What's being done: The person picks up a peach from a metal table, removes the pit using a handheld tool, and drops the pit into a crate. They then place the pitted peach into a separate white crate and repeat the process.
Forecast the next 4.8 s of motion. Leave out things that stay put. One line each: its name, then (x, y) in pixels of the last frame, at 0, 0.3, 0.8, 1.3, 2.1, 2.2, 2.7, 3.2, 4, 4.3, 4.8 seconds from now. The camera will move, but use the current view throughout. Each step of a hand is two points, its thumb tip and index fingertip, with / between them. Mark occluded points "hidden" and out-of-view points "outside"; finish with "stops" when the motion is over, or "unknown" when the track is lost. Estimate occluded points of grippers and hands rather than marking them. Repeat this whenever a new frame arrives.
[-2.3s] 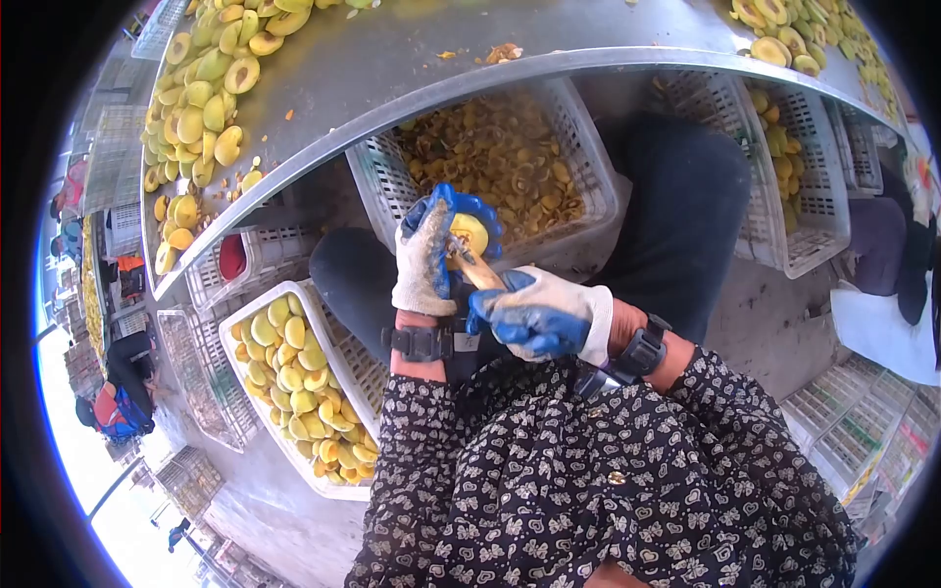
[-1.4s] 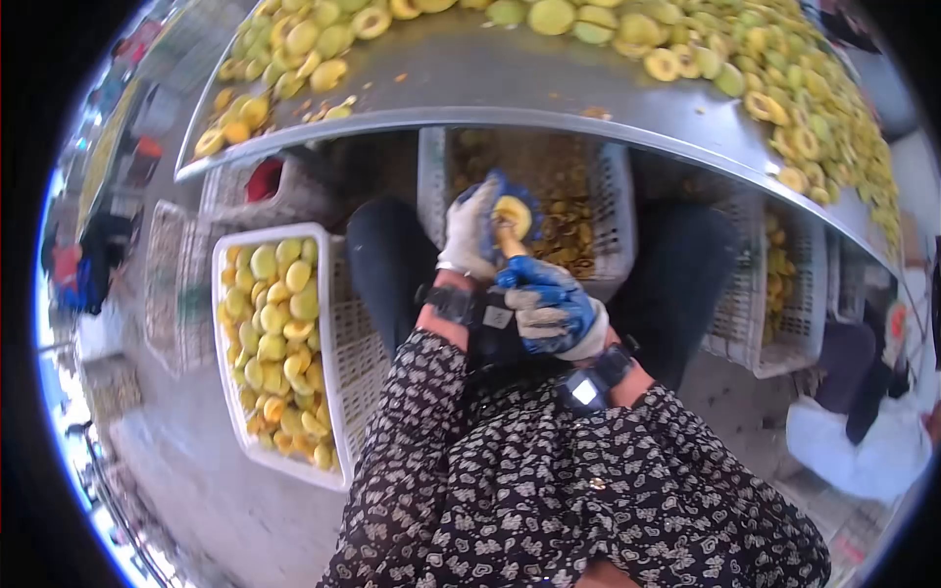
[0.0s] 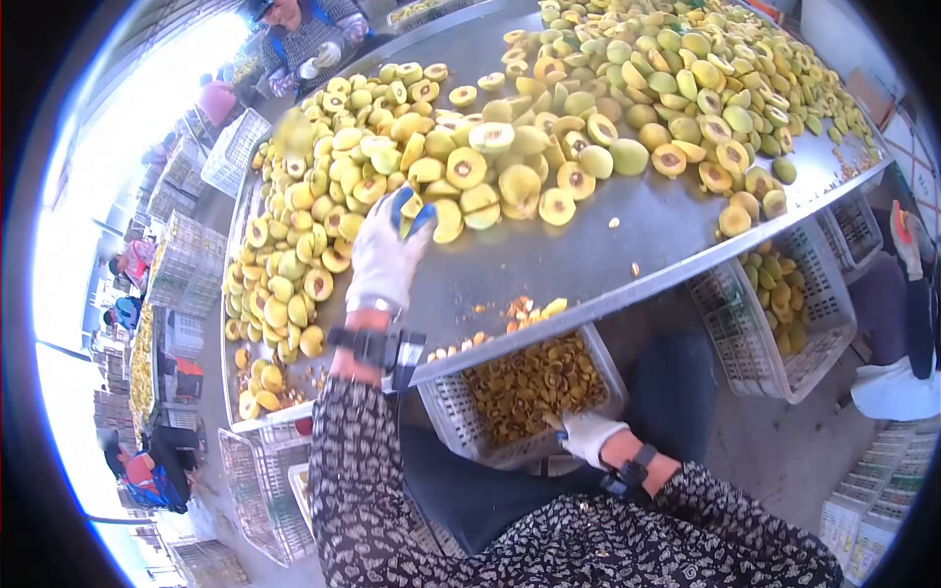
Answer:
wooden-handled pitting tool: (554, 422) (545, 421) (545, 420) (540, 420) (542, 423) (543, 418) (548, 410) (557, 434) (498, 410) (512, 405) (494, 415)
yellow peach half: (519, 185) (519, 185) (519, 185) (519, 185) (528, 195) (535, 194) (469, 351) (457, 401) (489, 433) (499, 426) (484, 439)
yellow-green peach half with pit: hidden hidden hidden (527, 252) (516, 282) stops
large peach half with pit: (466, 168) (466, 168) (460, 186) (485, 310) stops
pale peach half with pit: (491, 137) (491, 137) (491, 137) (499, 229) (457, 253) (451, 257) (426, 272) stops
left hand: (426, 219)/(401, 195) (463, 122)/(445, 112) (468, 198)/(458, 176) (493, 138)/(472, 137) (531, 203)/(518, 168) (542, 208)/(530, 172) (426, 334)/(465, 310) (428, 407)/(438, 381) (465, 438)/(479, 421) (475, 435)/(484, 419) (458, 438)/(478, 421)
right hand: (562, 440)/(553, 421) (552, 438)/(556, 429) (548, 438)/(556, 428) (554, 436)/(559, 428) (556, 438)/(561, 431) (558, 435)/(563, 427) (561, 435)/(566, 407) (566, 448)/(559, 429) (492, 449)/(503, 438) (501, 437)/(513, 426) (497, 449)/(509, 434)

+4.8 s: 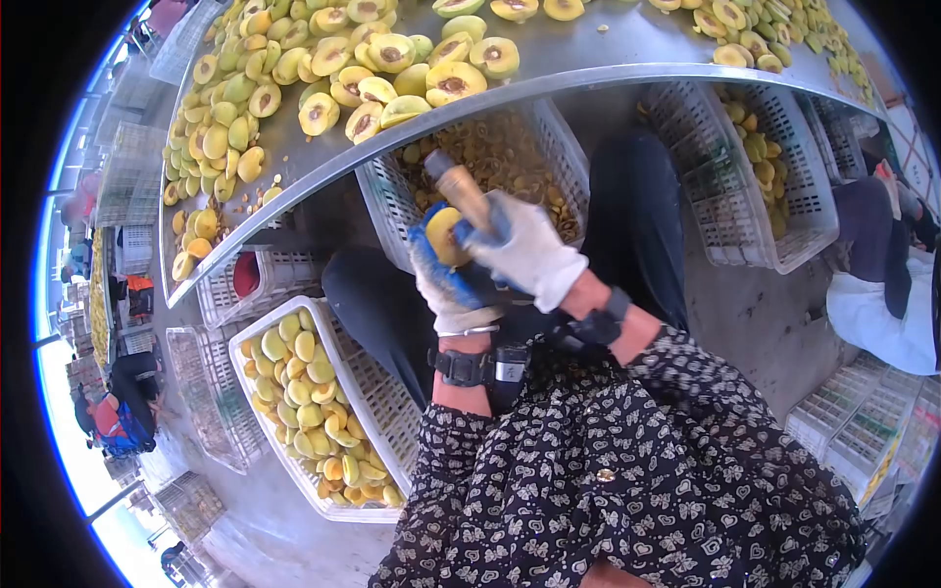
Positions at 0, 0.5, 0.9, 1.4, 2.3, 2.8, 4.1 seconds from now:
wooden-handled pitting tool: (462, 191) (473, 247) (473, 257) (474, 267) (468, 275) (475, 280) (457, 246)
yellow peach half: (447, 235) (434, 239) (445, 245) (454, 251) (452, 256) (461, 253) (319, 348)
left hand: (414, 231)/(440, 212) (381, 228)/(416, 203) (404, 226)/(436, 206) (423, 220)/(451, 218) (427, 227)/(450, 232) (441, 227)/(457, 229) (267, 359)/(285, 337)
right hand: (465, 237)/(480, 220) (489, 294)/(502, 266) (506, 292)/(509, 282) (496, 302)/(504, 287) (491, 306)/(496, 294) (475, 313)/(486, 317) (474, 273)/(474, 278)

